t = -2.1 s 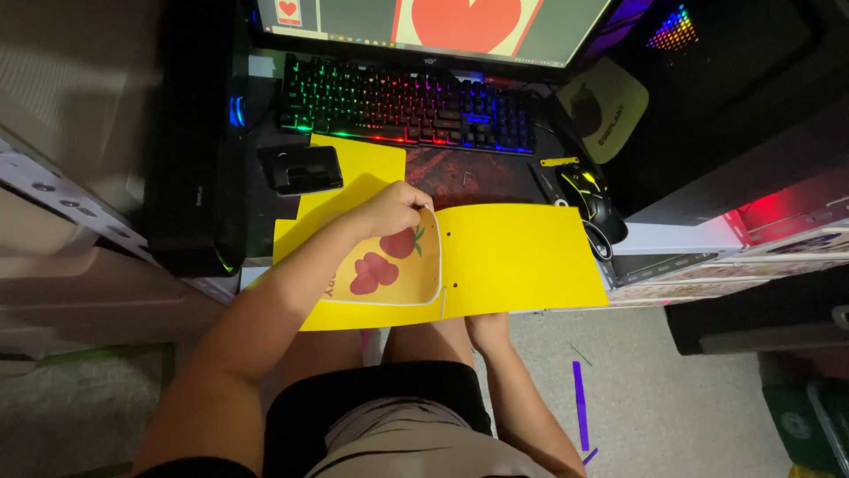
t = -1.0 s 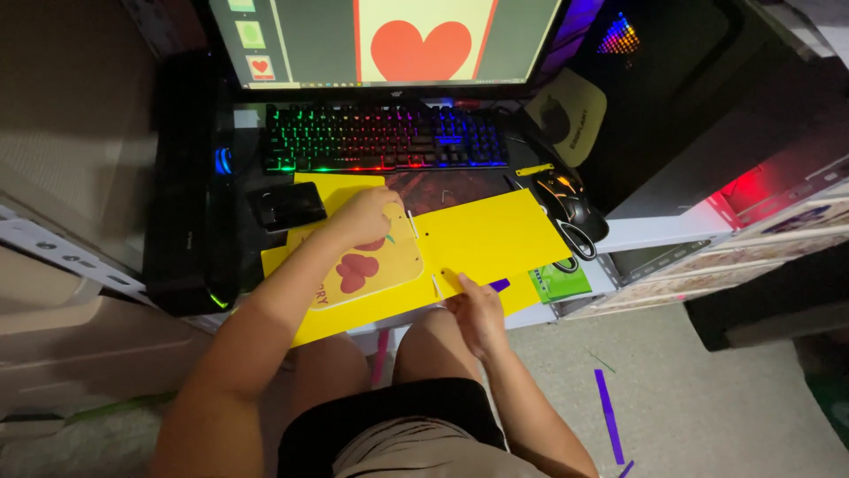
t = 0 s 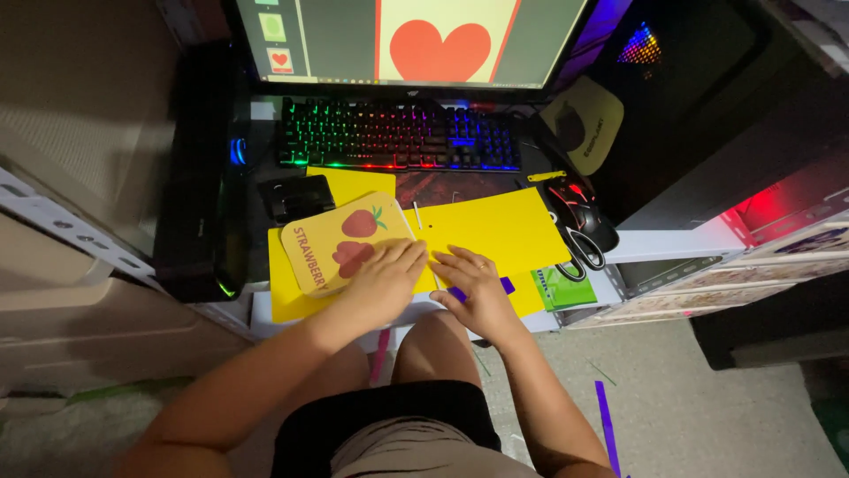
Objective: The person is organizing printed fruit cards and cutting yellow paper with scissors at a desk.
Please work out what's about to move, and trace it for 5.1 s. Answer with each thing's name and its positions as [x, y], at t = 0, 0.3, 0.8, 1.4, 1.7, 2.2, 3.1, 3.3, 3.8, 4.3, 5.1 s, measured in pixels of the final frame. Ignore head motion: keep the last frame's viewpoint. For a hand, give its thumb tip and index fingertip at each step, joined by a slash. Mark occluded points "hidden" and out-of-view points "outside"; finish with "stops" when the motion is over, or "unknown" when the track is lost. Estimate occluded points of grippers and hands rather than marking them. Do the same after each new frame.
stack of strawberry fruit cards: [348, 243] [346, 242] [345, 242] [339, 234] [354, 240] [352, 242] [359, 250] [358, 247] [348, 222] [363, 199] [361, 219]
left hand: [410, 289]/[426, 254] [422, 302]/[426, 256] [422, 301]/[429, 256] [426, 265]/[421, 241] [423, 227]/[425, 196] [417, 213]/[437, 185] [381, 244]/[380, 189] [379, 246]/[380, 193] [366, 185]/[372, 152] [316, 210]/[177, 189] [345, 233]/[325, 219]
right hand: [428, 298]/[430, 268] [433, 282]/[432, 260] [430, 262]/[437, 266] [433, 265]/[434, 262] [431, 266]/[434, 260] [430, 265]/[426, 256] [427, 273]/[422, 245] [427, 272]/[420, 242] [445, 241]/[450, 211] [428, 207]/[426, 191] [385, 227]/[380, 213]

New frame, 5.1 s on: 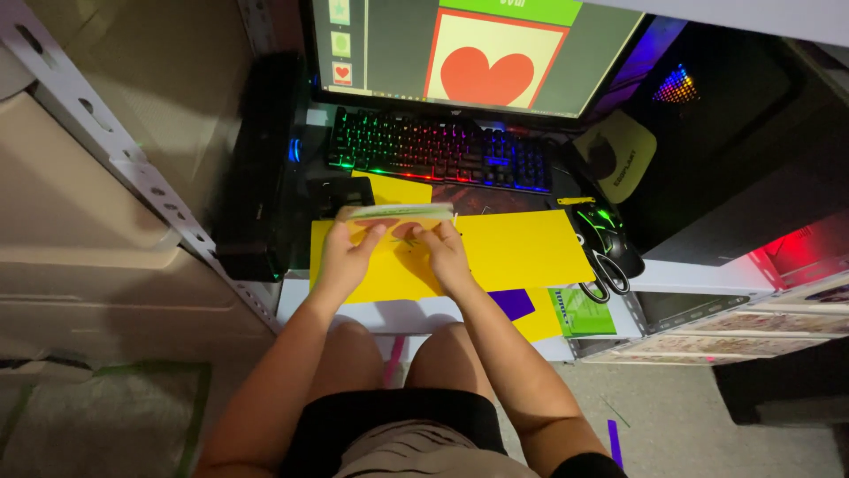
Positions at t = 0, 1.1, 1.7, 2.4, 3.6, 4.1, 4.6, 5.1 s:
stack of strawberry fruit cards: [398, 218] [404, 220] [400, 215] [401, 238] stops
left hand: [383, 228]/[367, 214] [376, 234]/[353, 221] [373, 227]/[366, 210] [373, 246]/[359, 227] [375, 249]/[361, 230] [373, 250]/[361, 231] stops
right hand: [419, 228]/[416, 215] [472, 226]/[476, 235] [462, 223]/[458, 214] [454, 225]/[444, 223] [463, 220]/[462, 220] [454, 267]/[454, 264] [458, 266]/[457, 264] [452, 262]/[452, 263]

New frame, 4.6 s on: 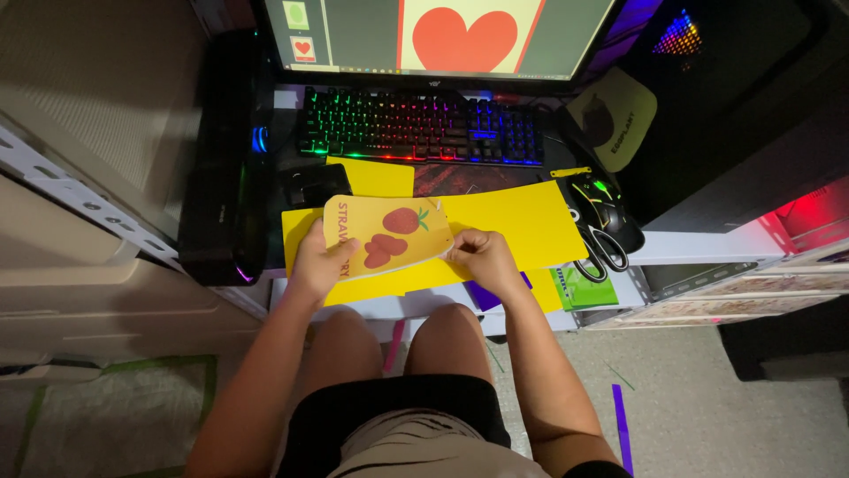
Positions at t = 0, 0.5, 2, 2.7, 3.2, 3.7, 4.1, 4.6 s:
left hand: [359, 246]/[345, 226] [360, 242]/[348, 230] [356, 242]/[345, 230] [357, 247]/[345, 232] [356, 248]/[341, 226] [431, 261]/[442, 246] [430, 257]/[448, 244] [433, 280]/[449, 262]
right hand: [449, 255]/[448, 253] [441, 252]/[442, 253] [451, 250]/[441, 234] [449, 250]/[440, 237] [448, 250]/[441, 239] [447, 252]/[440, 232] [452, 250]/[461, 242] [463, 254]/[455, 232]

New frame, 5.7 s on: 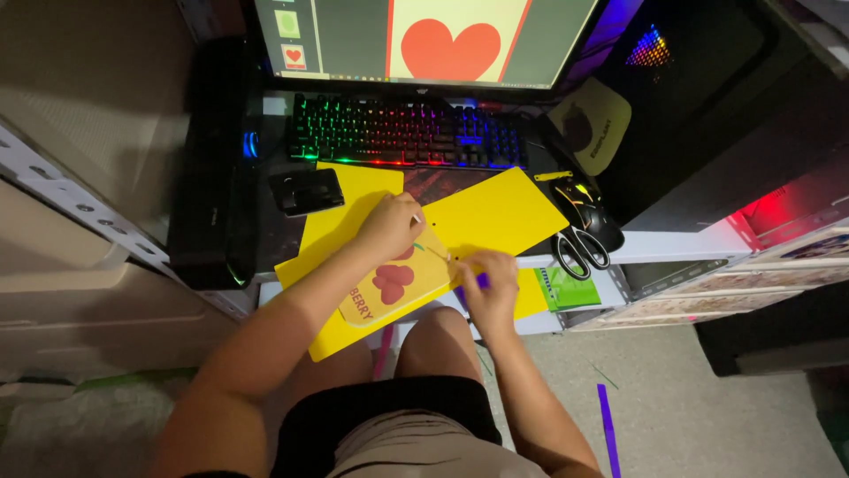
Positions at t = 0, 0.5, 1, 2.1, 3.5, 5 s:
stack of strawberry fruit cards: [393, 276] [386, 289] [439, 251] [433, 257] stops
long yellow punched folder: [443, 242] [443, 255] [441, 192] [432, 203] [433, 197] [428, 191]
yellow fastener bar: [553, 175] [553, 175] [553, 175] [553, 175] [553, 175] [458, 206]
left hand: [420, 225]/[420, 223] [421, 237]/[421, 229] [415, 208]/[414, 189] [394, 300]/[400, 271] [411, 209]/[409, 181] [412, 214]/[420, 207]
right hand: [459, 262]/[464, 263] [456, 285]/[462, 273] [466, 196]/[474, 179] [482, 279]/[481, 269] [477, 228]/[473, 218] [462, 213]/[467, 200]

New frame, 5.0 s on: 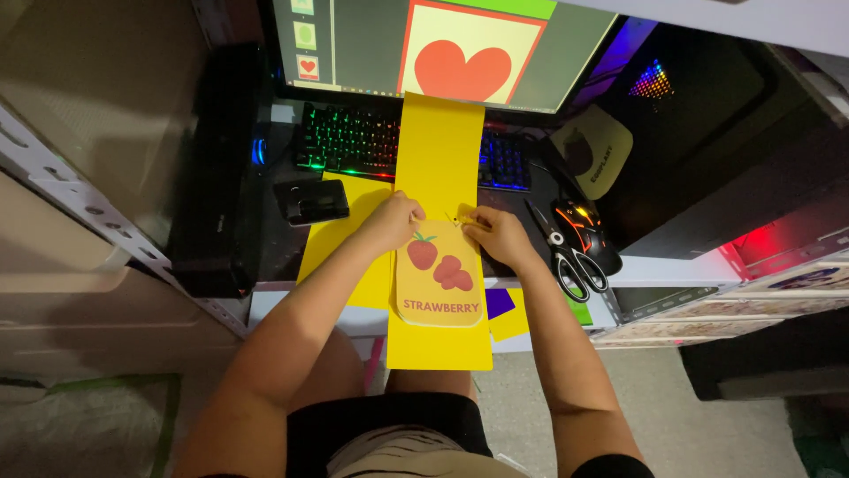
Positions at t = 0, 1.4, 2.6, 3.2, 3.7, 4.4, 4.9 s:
yellow fastener bar: [463, 220] [428, 206] [438, 213] [432, 222] stops
left hand: [413, 226]/[422, 219] [423, 230]/[428, 201] [421, 224]/[421, 211] [405, 228]/[408, 212] [400, 247]/[398, 217] [405, 232]/[410, 214] [406, 232]/[406, 217]
right hand: [464, 227]/[470, 215] [427, 212]/[427, 210] [458, 221]/[453, 212] [462, 224]/[462, 217] [474, 248]/[473, 218] [461, 237]/[457, 215] [459, 231]/[456, 220]

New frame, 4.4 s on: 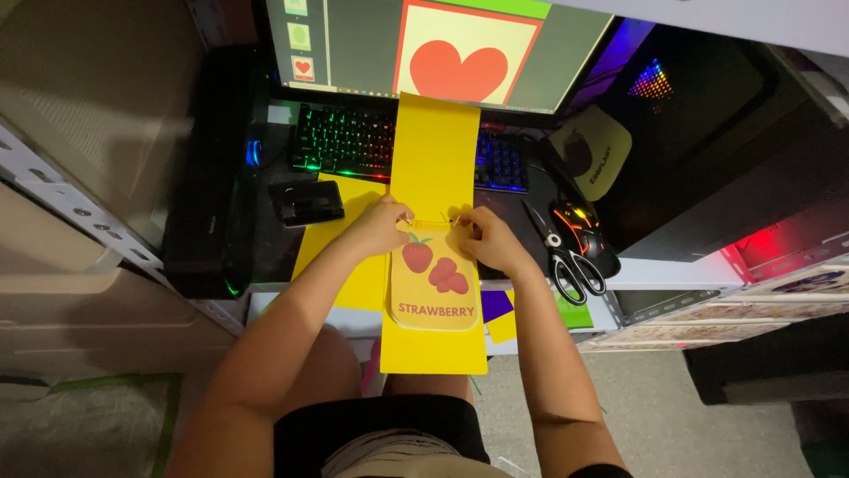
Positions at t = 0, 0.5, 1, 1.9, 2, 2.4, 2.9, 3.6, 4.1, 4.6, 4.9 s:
left hand: [405, 238]/[410, 219] [407, 237]/[406, 222] [406, 236]/[398, 213] [391, 319]/[395, 306] [389, 319]/[395, 311] [392, 320]/[397, 316] [405, 243]/[393, 202] [417, 233]/[420, 230] stops
right hand: [461, 243]/[457, 220] [459, 236]/[457, 225] [467, 240]/[466, 234] [483, 332]/[476, 314] [486, 333]/[477, 315] [486, 333]/[479, 316] [469, 245]/[471, 225] [453, 231]/[451, 225] [446, 232]/[448, 225] [442, 237]/[444, 233] [446, 234]/[447, 233]

